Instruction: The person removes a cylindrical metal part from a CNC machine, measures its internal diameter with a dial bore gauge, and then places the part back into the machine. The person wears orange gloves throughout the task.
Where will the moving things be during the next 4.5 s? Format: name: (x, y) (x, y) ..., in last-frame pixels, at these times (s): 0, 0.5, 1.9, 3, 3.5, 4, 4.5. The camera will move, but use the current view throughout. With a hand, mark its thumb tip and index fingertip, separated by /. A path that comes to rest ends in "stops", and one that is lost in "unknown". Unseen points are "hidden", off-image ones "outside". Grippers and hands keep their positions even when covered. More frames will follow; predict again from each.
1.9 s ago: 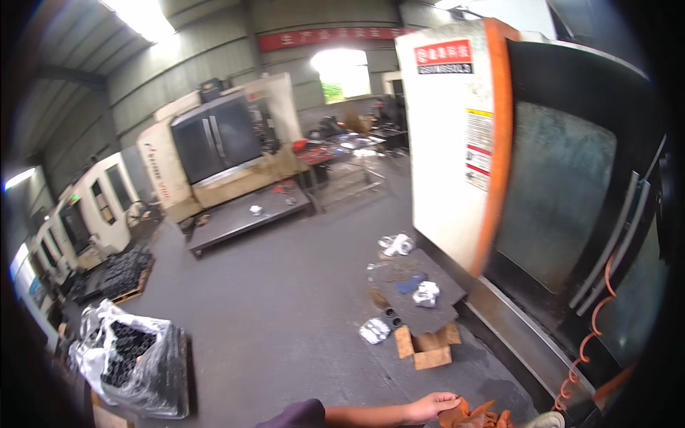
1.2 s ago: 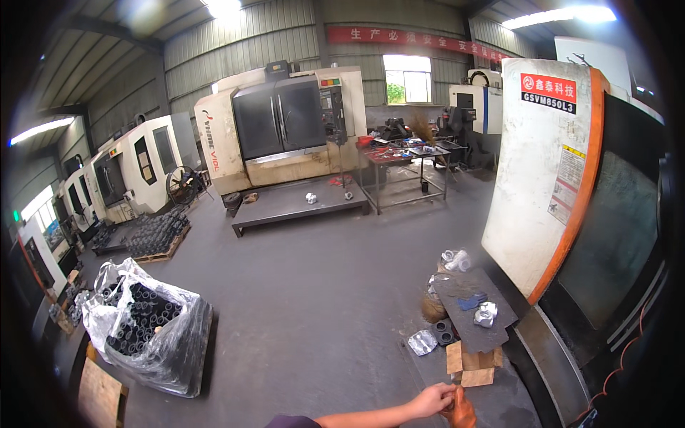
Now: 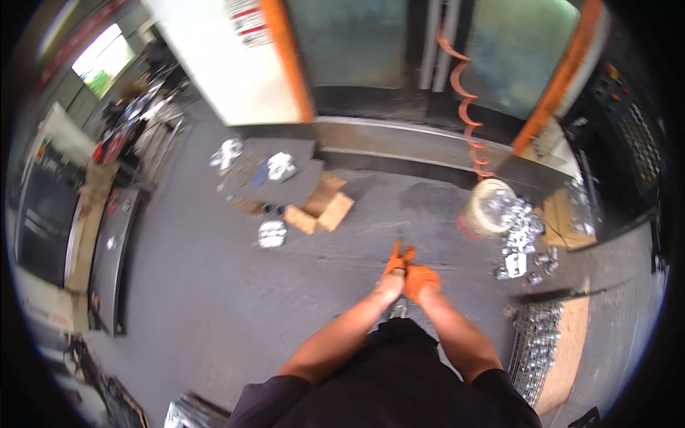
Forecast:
left sliding machine door with window: (359, 48) (359, 48) outside (297, 10) (299, 65) (299, 65) hidden
right sliding machine door with window: (514, 53) (514, 53) (504, 6) (553, 62) (542, 42) stops
steel T-handle socket wrench: hidden (586, 179) (586, 179) hidden (580, 198) (546, 141) (448, 37)
left hand: (395, 260)/(404, 257) (422, 228)/(423, 231) (428, 27)/(426, 25) (294, 31)/(309, 31) (276, 34)/(279, 37) (371, 87)/(376, 88) (451, 46)/(452, 44)
right hand: (394, 278)/(399, 280) (424, 245)/(425, 250) (435, 27)/(444, 30) (545, 93)/(549, 95) (575, 198)/(579, 200) (539, 135)/(544, 134) (485, 43)/(488, 39)

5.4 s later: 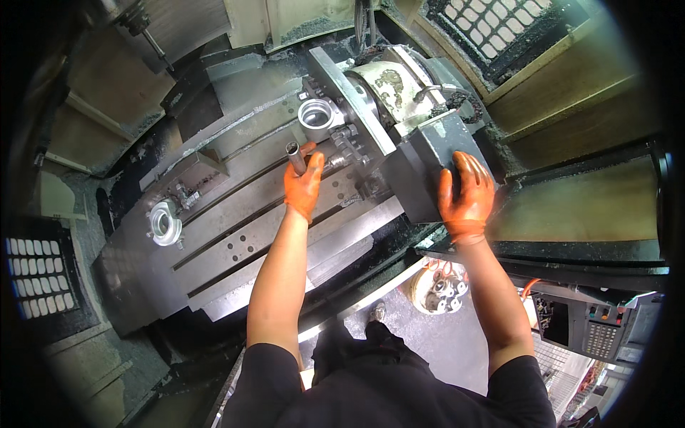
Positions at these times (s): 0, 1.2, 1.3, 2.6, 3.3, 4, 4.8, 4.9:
steel T-handle socket wrench: (303, 164) (319, 175) (316, 174) (267, 216) (269, 194) stops
left hand: (322, 157)/(316, 148) (334, 219)/(311, 187) (330, 207)/(304, 177) (271, 223)/(275, 200) (355, 159)/(370, 160) (312, 91)/(314, 92) (281, 205)/(282, 186) (278, 211)/(279, 192)

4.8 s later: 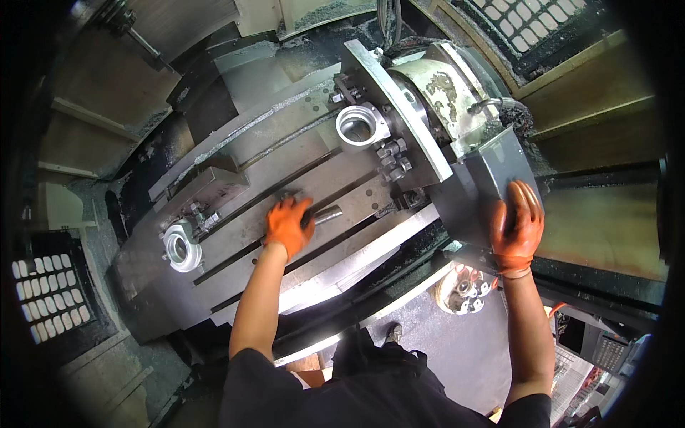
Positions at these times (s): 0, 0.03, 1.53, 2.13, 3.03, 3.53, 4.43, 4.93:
steel T-handle socket wrench: (302, 221) (300, 223) (303, 106) (308, 112) (298, 129) (278, 185) (274, 192) (274, 192)
left hand: (310, 219)/(310, 199) (307, 225)/(307, 205) (309, 102)/(306, 110) (319, 116)/(307, 111) (288, 99)/(277, 102) (278, 171)/(278, 172) (335, 91)/(336, 85) (325, 138)/(343, 143)

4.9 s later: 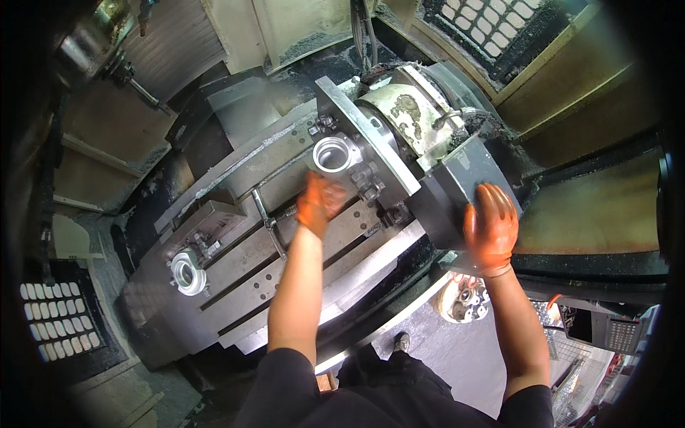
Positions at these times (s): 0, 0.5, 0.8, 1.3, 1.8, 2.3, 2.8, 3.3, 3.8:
left hand: (310, 168)/(328, 172) (341, 190)/(321, 177) (345, 174)/(330, 148) (345, 174)/(330, 148) (343, 177)/(329, 151) (346, 175)/(326, 146) (343, 175)/(327, 148) (348, 178)/(326, 142) (341, 176)/(323, 140)

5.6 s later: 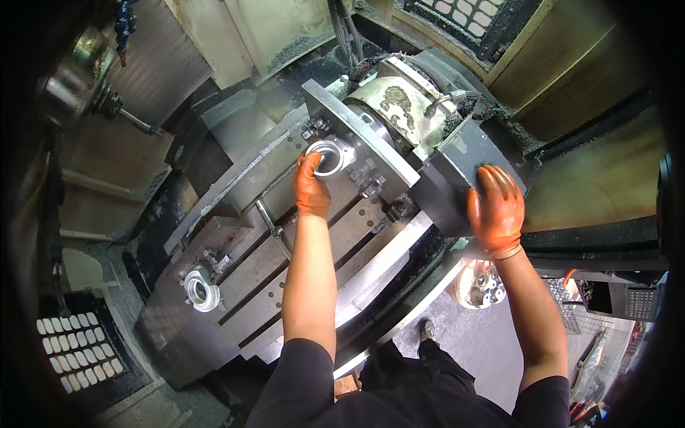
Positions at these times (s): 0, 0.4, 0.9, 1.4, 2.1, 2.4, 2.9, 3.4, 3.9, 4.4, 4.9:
cylindrical machined metal part: (326, 158) (302, 186) (349, 328) (476, 410) outside outside outside outside outside outside outside
teal air blow gun with long nozzle: hidden hidden hidden (636, 308) (649, 265) (650, 207) (558, 394) outside outside outside outside
left hand: (315, 157)/(317, 144) (293, 187)/(293, 175) (335, 332)/(328, 281) outside/(453, 410) outside outside outside outside/(284, 424) outside outside outside

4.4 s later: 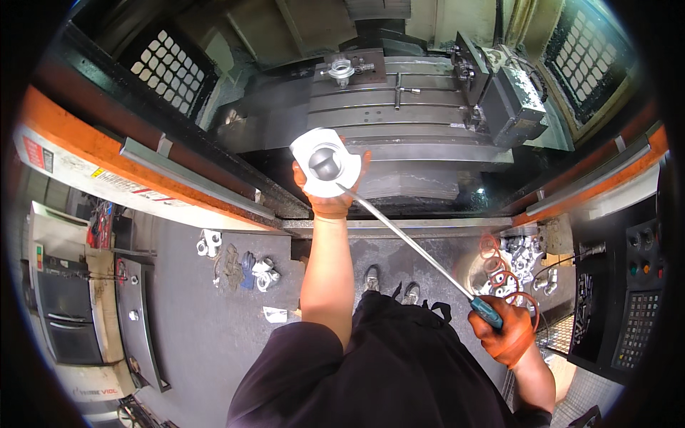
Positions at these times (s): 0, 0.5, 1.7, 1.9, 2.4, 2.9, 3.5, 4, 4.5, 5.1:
cylindrical machined metal part: (325, 163) (325, 167) (317, 164) (320, 169) (334, 168) (332, 185) (330, 195) (286, 279) (200, 289) hidden
teal air blow gun with long nozzle: (485, 311) (494, 331) (498, 324) (493, 320) (510, 322) (489, 304) (634, 254) hidden hidden hidden
left hand: (291, 167)/(320, 136) (287, 172)/(341, 130) (280, 167)/(322, 130) (279, 168)/(327, 131) (341, 193)/(321, 140) (338, 212)/(324, 156) (348, 215)/(325, 175) (302, 293)/(278, 266) (212, 296)/(194, 282) (198, 343)/(187, 339)
right hand: (481, 315)/(482, 304) (489, 331)/(491, 319) (495, 324)/(496, 315) (490, 322)/(490, 312) (509, 328)/(505, 318) (487, 311)/(495, 299) (613, 237)/(620, 225) unknown

